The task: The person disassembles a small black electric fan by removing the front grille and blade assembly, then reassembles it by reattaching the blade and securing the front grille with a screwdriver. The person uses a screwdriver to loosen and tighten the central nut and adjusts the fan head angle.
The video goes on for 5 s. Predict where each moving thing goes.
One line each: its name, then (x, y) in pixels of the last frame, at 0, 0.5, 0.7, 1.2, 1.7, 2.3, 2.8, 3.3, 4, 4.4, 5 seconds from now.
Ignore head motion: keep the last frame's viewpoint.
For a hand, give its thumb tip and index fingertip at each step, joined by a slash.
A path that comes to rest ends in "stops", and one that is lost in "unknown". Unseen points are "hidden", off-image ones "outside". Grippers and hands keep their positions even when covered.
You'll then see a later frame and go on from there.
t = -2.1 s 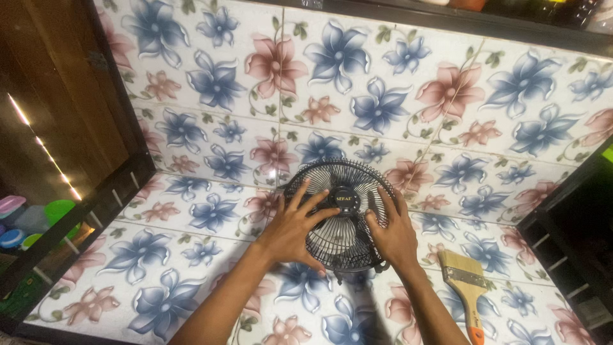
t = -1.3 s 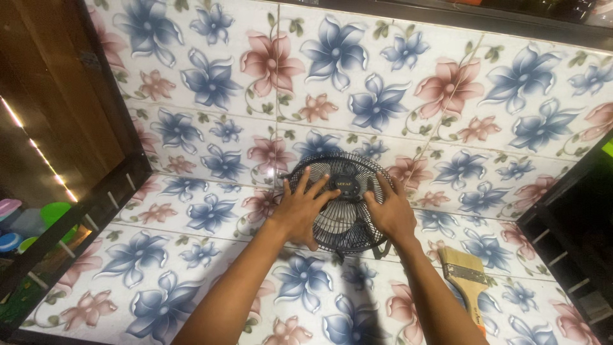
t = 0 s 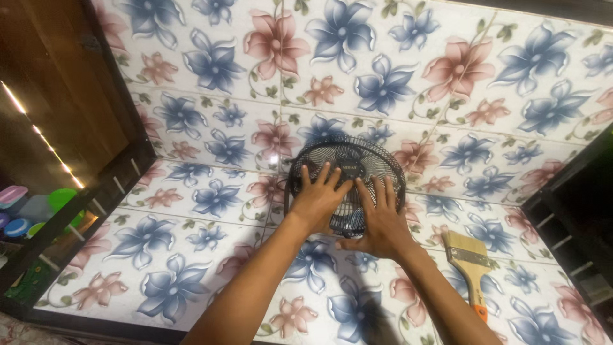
left hand: (326, 232)/(350, 180) (325, 227)/(350, 180) (324, 231)/(349, 181) (328, 228)/(351, 178) (326, 230)/(348, 180) (326, 227)/(348, 175) (329, 230)/(364, 186) (333, 229)/(364, 178) (358, 230)/(355, 176) stops
right hand: (338, 250)/(358, 177) (343, 250)/(356, 181) (345, 250)/(357, 182) (348, 247)/(357, 176) (347, 247)/(360, 177) (345, 242)/(357, 173) (356, 244)/(372, 187) (363, 236)/(373, 176) (363, 233)/(380, 181) (359, 230)/(379, 182) (360, 227)/(383, 184)

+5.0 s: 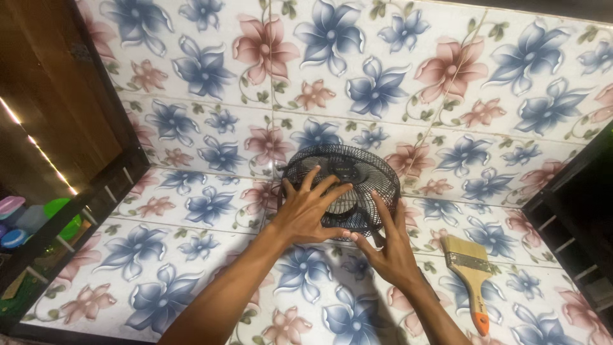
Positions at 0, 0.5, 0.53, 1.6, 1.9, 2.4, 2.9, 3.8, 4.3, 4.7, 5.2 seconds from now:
small black electric fan: (340, 191) (348, 193) (348, 193) (329, 202) (324, 201) (338, 196) (340, 199) (339, 196) stops
left hand: (349, 241)/(348, 186) (336, 186)/(317, 154) (328, 179)/(304, 152) (296, 234)/(296, 246) (301, 249)/(297, 239) (344, 251)/(344, 253) (350, 285)/(325, 247) (316, 185)/(284, 176) (313, 179)/(292, 171) (301, 175)/(287, 169) (312, 183)/(283, 178)
right hand: (352, 236)/(375, 193) (358, 237)/(380, 192) (358, 237)/(381, 192) (360, 241)/(389, 222) (364, 230)/(386, 207) (341, 236)/(347, 206) (338, 238)/(341, 206) (331, 228)/(345, 193) (327, 222)/(344, 188) (312, 218)/(332, 187) (333, 224)/(344, 186)

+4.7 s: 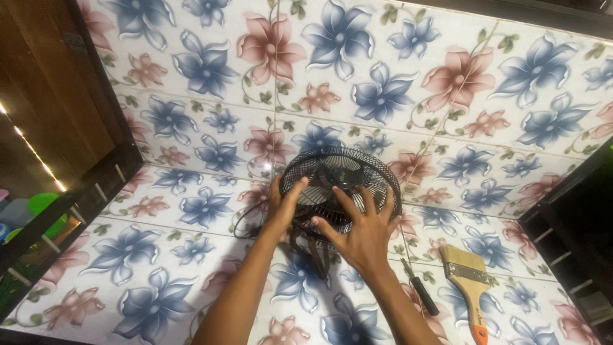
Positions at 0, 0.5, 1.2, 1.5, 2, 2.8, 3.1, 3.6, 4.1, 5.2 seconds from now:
small black electric fan: (339, 196) (342, 200) (354, 204) (350, 205) (355, 206) (355, 207) (357, 207) (358, 208) (359, 210) (352, 207)
left hand: (303, 180)/(287, 173) (315, 189)/(283, 182) (332, 203)/(287, 203) (326, 206)/(298, 199) (323, 264)/(349, 201) (329, 247)/(362, 192) (331, 247)/(361, 193) (333, 249)/(365, 195) (329, 253)/(366, 199) (337, 222)/(311, 224)
right hand: (314, 226)/(335, 193) (335, 232)/(348, 194) (361, 241)/(370, 199) (337, 257)/(367, 198) (356, 267)/(368, 196) (356, 264)/(371, 196) (359, 265)/(372, 198) (358, 264)/(370, 197) (356, 259)/(377, 197) (371, 278)/(374, 260)

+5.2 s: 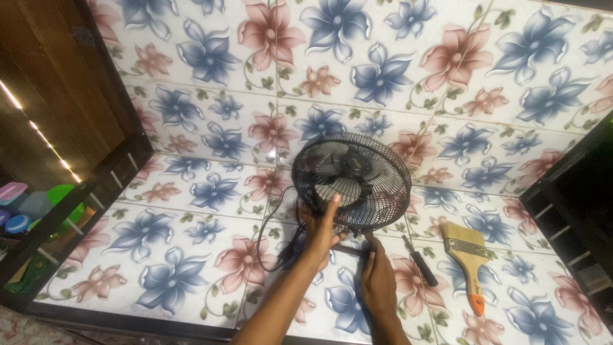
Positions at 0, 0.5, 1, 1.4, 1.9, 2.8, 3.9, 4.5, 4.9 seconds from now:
left hand: (336, 198)/(312, 203) (333, 197)/(322, 197) (347, 244)/(354, 185) (341, 232)/(351, 185) (344, 232)/(350, 184) (346, 231)/(352, 175) (347, 230)/(364, 175) stops
right hand: (370, 251)/(373, 235) (346, 253)/(378, 217) (348, 240)/(370, 187) (349, 239)/(364, 188) (355, 236)/(365, 188) (354, 230)/(375, 182) stops

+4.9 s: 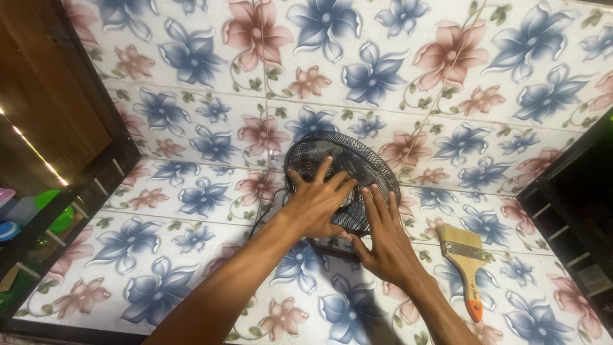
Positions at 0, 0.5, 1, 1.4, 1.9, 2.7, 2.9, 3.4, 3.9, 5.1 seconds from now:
small black electric fan: (341, 185) (339, 185) (331, 192) (327, 188) (338, 195) (328, 211) (324, 208) (324, 207) (328, 197) (317, 218)
left hand: (340, 236)/(351, 179) (339, 236)/(356, 180) (348, 201)/(279, 167) (314, 183)/(276, 140) (322, 192)/(275, 168) (302, 202)/(270, 163) (296, 198)/(265, 164) (271, 128)/(280, 135) (264, 122)/(294, 142) (268, 203)/(257, 185)
right hand: (351, 239)/(369, 190) (349, 238)/(372, 194) (317, 251)/(351, 209) (349, 206)/(371, 186) (361, 206)/(402, 194) (368, 277)/(381, 254) (420, 231)/(409, 230) (374, 136)/(351, 145) (373, 123)/(357, 132) (372, 187)/(377, 163)

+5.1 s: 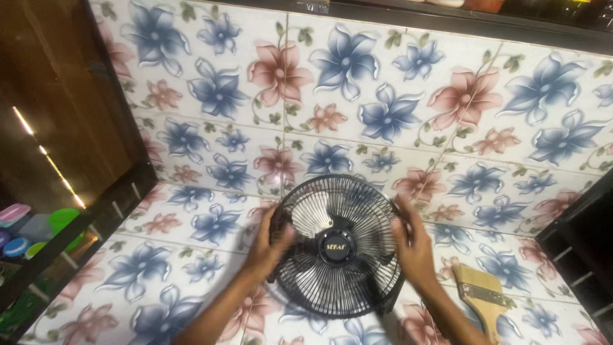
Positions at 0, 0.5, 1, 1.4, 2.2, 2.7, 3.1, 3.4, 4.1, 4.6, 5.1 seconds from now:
small black electric fan: (337, 246) (337, 241) (335, 232) (337, 231) (336, 213) (337, 212) (336, 221) (340, 222) (341, 222) (357, 223) (345, 212)
left hand: (291, 228)/(278, 208) (292, 258)/(272, 228) (307, 296)/(260, 247) (306, 293)/(262, 245) (286, 256)/(272, 246) (404, 290)/(374, 262) (376, 286)/(379, 291) (380, 284)/(385, 296) (392, 278)/(389, 270) (420, 289)/(408, 282) (368, 279)/(365, 279)
right hand: (395, 220)/(400, 196) (374, 246)/(400, 212) (337, 316)/(374, 282) (362, 314)/(388, 289) (414, 315)/(429, 294) stops

